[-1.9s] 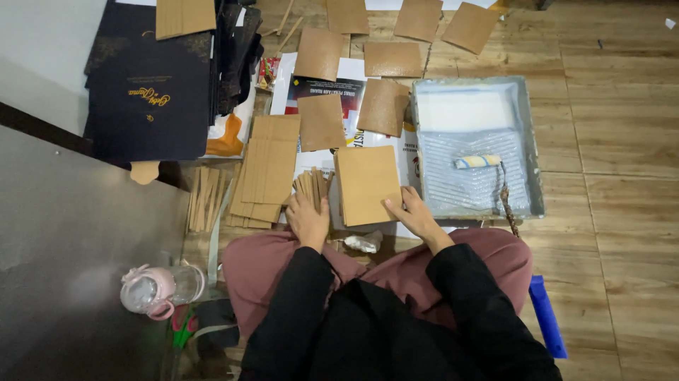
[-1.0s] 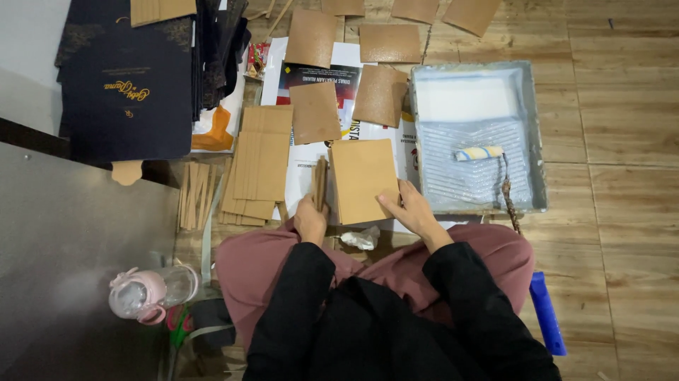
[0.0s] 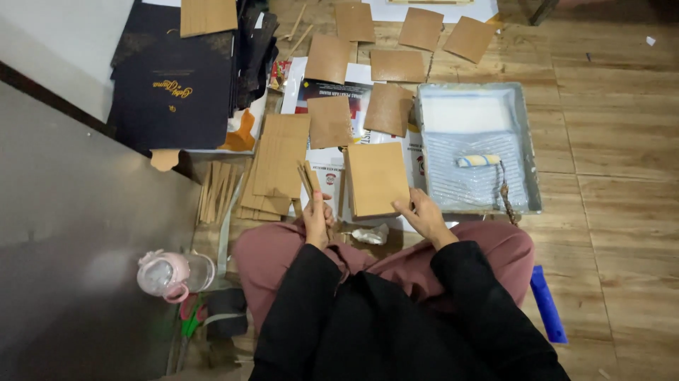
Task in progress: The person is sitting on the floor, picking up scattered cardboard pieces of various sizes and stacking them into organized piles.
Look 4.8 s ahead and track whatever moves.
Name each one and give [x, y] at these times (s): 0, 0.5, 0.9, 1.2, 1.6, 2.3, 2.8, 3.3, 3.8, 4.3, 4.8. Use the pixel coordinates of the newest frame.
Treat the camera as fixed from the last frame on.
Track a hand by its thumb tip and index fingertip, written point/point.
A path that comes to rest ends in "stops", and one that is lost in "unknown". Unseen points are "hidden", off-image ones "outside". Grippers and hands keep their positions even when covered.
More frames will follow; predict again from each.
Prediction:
bundle of thin cardboard strips: [312, 188] [305, 202] [311, 201] [317, 203] [328, 201] [328, 175] [319, 181] [318, 178] stops
left hand: [316, 193]/[328, 199] [308, 198]/[309, 195] [307, 198]/[321, 197] [310, 200]/[323, 197] [330, 200]/[331, 199] [344, 195]/[323, 175] [341, 197]/[334, 173] [338, 194]/[333, 171] [337, 189]/[331, 169] [338, 197]/[333, 180] [337, 200]/[330, 184]
right hand: [394, 203]/[406, 196] [393, 208]/[408, 208] [400, 181]/[413, 153] [424, 46]/[456, 1] [368, 100]/[378, 85] [343, 28]/[332, 3] [345, 31]/[329, 7] [348, 32]/[339, 14] [356, 128]/[358, 95] [366, 175]/[372, 152] [369, 174]/[373, 153]

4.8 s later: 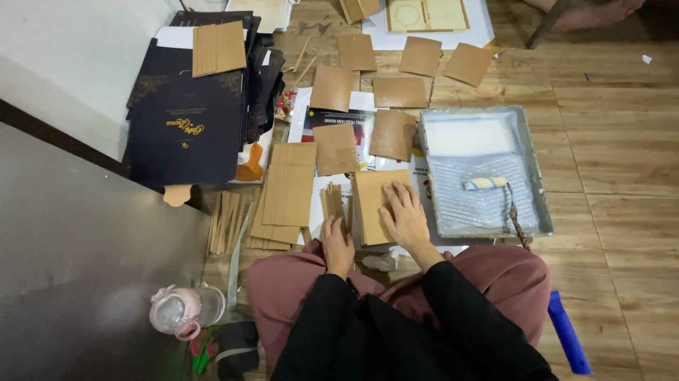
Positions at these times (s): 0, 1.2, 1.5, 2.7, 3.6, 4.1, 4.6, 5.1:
fanned bunch of cardboard pieces: [359, 8] [359, 8] [359, 8] [359, 8] [359, 8] [359, 8] [373, 19] [383, 183]
left hand: [348, 234]/[341, 217] [348, 237]/[340, 220] [348, 237]/[340, 219] [348, 238]/[339, 219] [349, 256]/[342, 230] [357, 243]/[348, 219] [357, 239]/[347, 216] [329, 221]/[348, 219]
right hand: [381, 209]/[384, 187] [382, 211]/[386, 189] [382, 211]/[389, 188] [382, 212]/[390, 187] [429, 94]/[421, 98] [436, 55]/[426, 67] [426, 70]/[424, 69] [432, 190]/[428, 186]

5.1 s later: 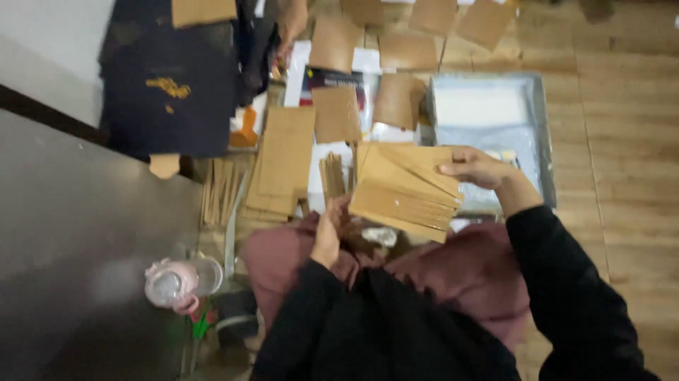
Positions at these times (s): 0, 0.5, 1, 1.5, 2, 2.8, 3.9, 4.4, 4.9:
fanned bunch of cardboard pieces: [405, 188] [414, 254] [371, 194] [384, 193] [386, 194] [384, 193] [395, 193] stops
left hand: [330, 200]/[350, 197] [365, 258]/[372, 239] [366, 222]/[352, 205] [368, 230]/[337, 207] [371, 223]/[355, 214] [377, 223]/[372, 224] [367, 180]/[359, 149] [380, 195]/[363, 151] [389, 201]/[363, 152]
right hand: [442, 168]/[438, 164] [407, 190]/[397, 182] [424, 220]/[417, 212] [423, 218]/[425, 215] [388, 217]/[399, 215] [393, 215]/[398, 215] [398, 233]/[400, 216] [394, 232]/[398, 217] [395, 228]/[399, 222]

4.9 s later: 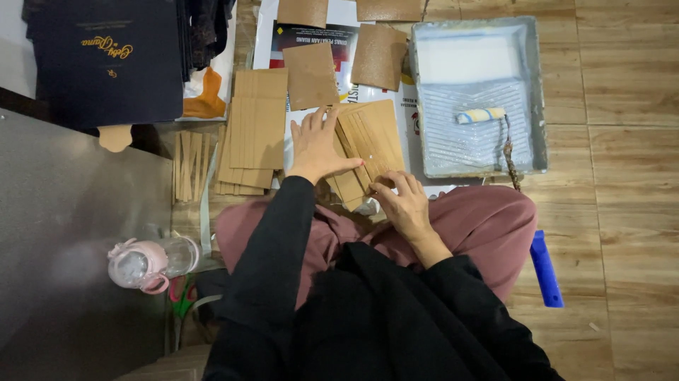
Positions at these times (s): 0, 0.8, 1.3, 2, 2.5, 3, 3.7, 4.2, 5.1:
left hand: [365, 163]/[337, 110] [361, 167]/[331, 116] [366, 166]/[334, 115] [364, 166]/[340, 134] [346, 134]/[338, 135] [337, 158]/[344, 149] [344, 157]/[332, 134] [339, 157]/[318, 130] [351, 164]/[341, 140]
right hand: [372, 191]/[375, 185] [373, 192]/[379, 182] [375, 192]/[382, 178] [368, 196]/[373, 183] [357, 200]/[359, 195] [359, 199]/[360, 189] [368, 198]/[369, 189] [364, 197]/[361, 186] [363, 198]/[363, 190]

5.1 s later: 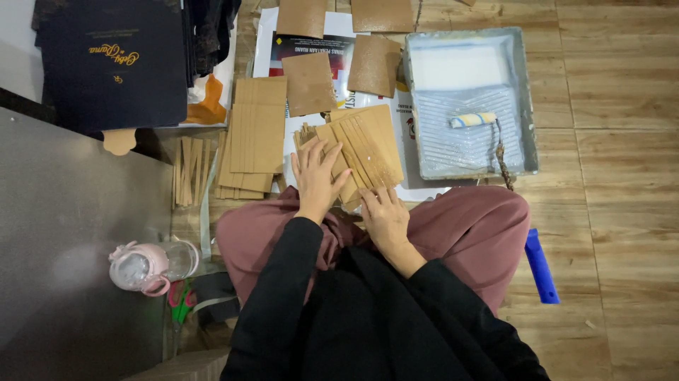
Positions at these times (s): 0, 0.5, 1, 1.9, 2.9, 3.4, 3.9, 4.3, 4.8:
left hand: [351, 168]/[341, 145] [352, 175]/[339, 145] [350, 177]/[343, 150] [356, 179]/[343, 147] [370, 200]/[343, 147] stops
right hand: [364, 200]/[363, 191] [366, 188]/[367, 184] [362, 184]/[364, 177] [375, 181]/[374, 178] [347, 121]/[337, 118] [356, 120]/[338, 115] [395, 176]/[396, 168] [395, 181]/[391, 173] [394, 182]/[391, 173]

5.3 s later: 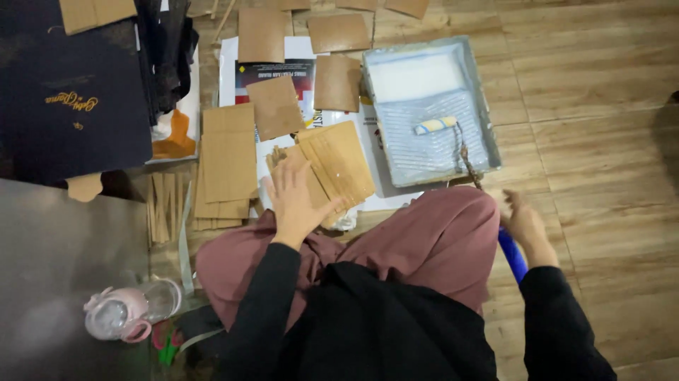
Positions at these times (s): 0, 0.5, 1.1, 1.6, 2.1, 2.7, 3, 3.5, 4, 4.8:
paint roller with blue handle: [470, 169] [522, 155] [392, 215] [365, 183] [366, 189] [373, 202] [378, 209] [398, 239] [407, 251] [408, 251]
left hand: [342, 199]/[308, 163] [318, 206]/[298, 189] [359, 231]/[349, 197] [354, 220]/[351, 198] [359, 226]/[351, 196] [348, 217]/[347, 200] [321, 217]/[311, 205] [318, 218]/[306, 208] [313, 218]/[304, 208] [309, 211]/[310, 204]
right hand: [499, 214]/[508, 191] [529, 202]/[533, 171] [431, 274]/[417, 236] [397, 231]/[382, 202] [403, 244]/[387, 211] [407, 258]/[392, 224] [415, 267]/[398, 233] [442, 303]/[423, 261] [455, 318]/[435, 277] [458, 316]/[436, 277]

